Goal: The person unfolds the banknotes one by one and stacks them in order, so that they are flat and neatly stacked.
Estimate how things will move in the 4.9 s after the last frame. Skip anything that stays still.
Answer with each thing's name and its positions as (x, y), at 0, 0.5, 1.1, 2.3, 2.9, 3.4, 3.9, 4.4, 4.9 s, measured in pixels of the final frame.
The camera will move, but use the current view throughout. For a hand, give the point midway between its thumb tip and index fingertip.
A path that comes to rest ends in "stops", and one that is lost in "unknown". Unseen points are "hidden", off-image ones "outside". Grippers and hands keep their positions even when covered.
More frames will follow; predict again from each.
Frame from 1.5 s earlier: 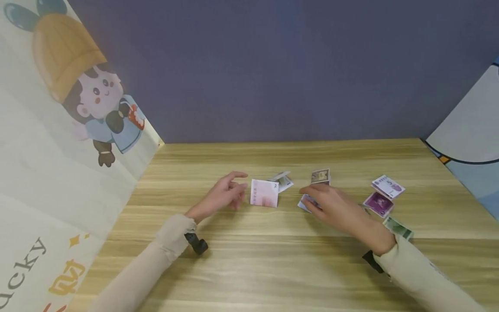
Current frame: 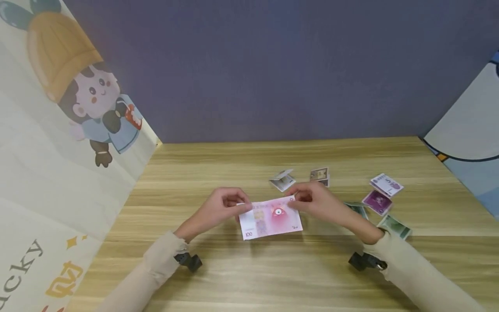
pink 100 banknote: (270, 218) (282, 225) (287, 227) (295, 230) (296, 235) (294, 236) (292, 239) (294, 240) (295, 244)
left hand: (252, 208) (256, 209) (262, 221) (267, 225) (267, 231) (267, 234) (268, 228) (268, 226) (269, 218)
right hand: (290, 203) (309, 212) (313, 213) (307, 226) (313, 233) (315, 227) (317, 227) (327, 217) (331, 197)

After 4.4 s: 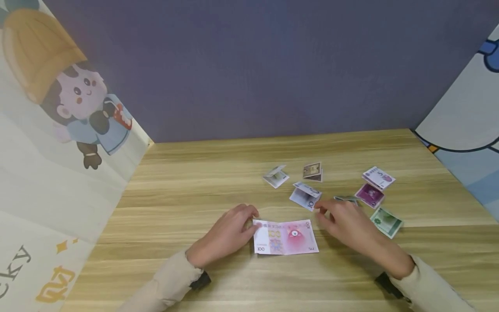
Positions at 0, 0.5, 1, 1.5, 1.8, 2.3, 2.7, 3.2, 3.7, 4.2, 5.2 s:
blue 10 banknote: (306, 196) (306, 196) (304, 196) (300, 194) (292, 188) (283, 206) (278, 215) (277, 214) (282, 221) (285, 223) (284, 226)
left hand: (261, 223) (262, 215) (271, 203) (291, 193) (296, 187) (276, 202) (266, 209) (263, 212) (264, 221) stops
right hand: (320, 212) (323, 192) (317, 194) (318, 186) (306, 193) (304, 179) (294, 204) (307, 208) (312, 219) (313, 220) (309, 223)

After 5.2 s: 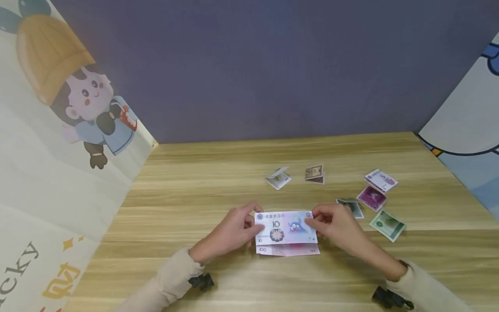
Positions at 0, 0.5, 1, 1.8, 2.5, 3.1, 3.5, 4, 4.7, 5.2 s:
blue 10 banknote: (285, 227) (283, 236) (284, 239) (286, 239) (286, 241) stops
left hand: (267, 225) (266, 233) (267, 238) (268, 236) (266, 231) (255, 212) (250, 200) (279, 193) (339, 178) (363, 171)
right hand: (310, 225) (305, 233) (308, 234) (309, 228) (315, 228) (344, 206) (388, 172) (382, 175) (386, 174) (397, 166)

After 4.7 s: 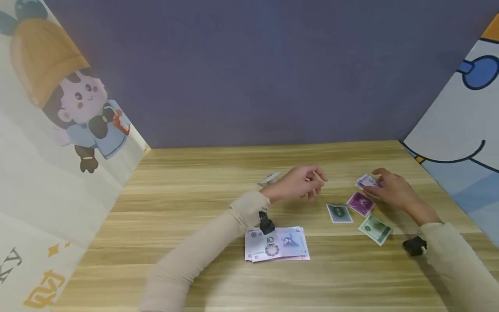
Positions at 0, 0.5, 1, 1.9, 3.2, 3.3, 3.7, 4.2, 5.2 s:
light purple 5 banknote: (366, 183) (369, 179) (350, 157) (300, 194) (281, 220) (281, 222) (277, 228) (276, 231) (277, 242)
left hand: (329, 183) (351, 177) (355, 161) (296, 189) (264, 223) (263, 226) (259, 230) (262, 231) (262, 242)
right hand: (374, 180) (383, 172) (354, 165) (319, 175) (310, 222) (310, 225) (304, 230) (302, 236) (300, 243)

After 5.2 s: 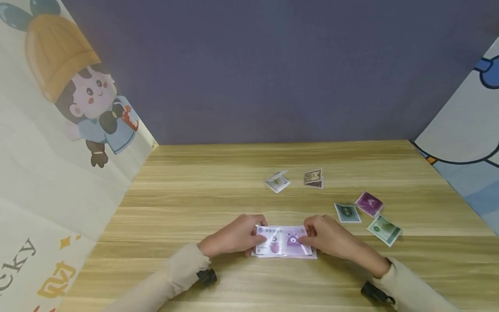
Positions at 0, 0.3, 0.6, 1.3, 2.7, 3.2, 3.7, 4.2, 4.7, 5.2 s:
left hand: (269, 240) (269, 238) (269, 237) (286, 255) (282, 243) (269, 225) (262, 202) (260, 185) (266, 184) (274, 182)
right hand: (307, 242) (307, 242) (306, 242) (312, 246) (318, 243) (323, 229) (316, 209) (296, 189) (287, 173) (286, 175)

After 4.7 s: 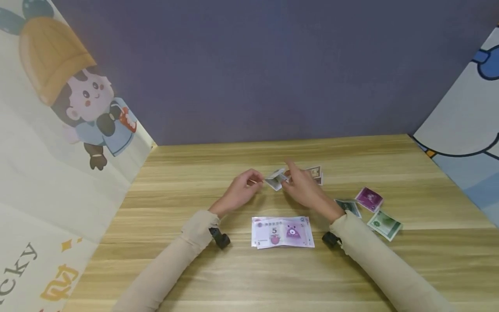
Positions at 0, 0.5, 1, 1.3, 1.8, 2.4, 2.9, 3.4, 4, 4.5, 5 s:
pale olive 1 banknote: (276, 179) (278, 175) (278, 163) (274, 166) (278, 196) (275, 213) (277, 213) (277, 221) (282, 226) stops
left hand: (265, 182) (273, 180) (273, 173) (269, 175) (266, 199) (257, 217) (256, 211) (256, 223) (264, 222) stops
right hand: (285, 171) (285, 173) (283, 179) (286, 186) (298, 179) (290, 201) (302, 206) (299, 210) (292, 221) (288, 224) (296, 223)

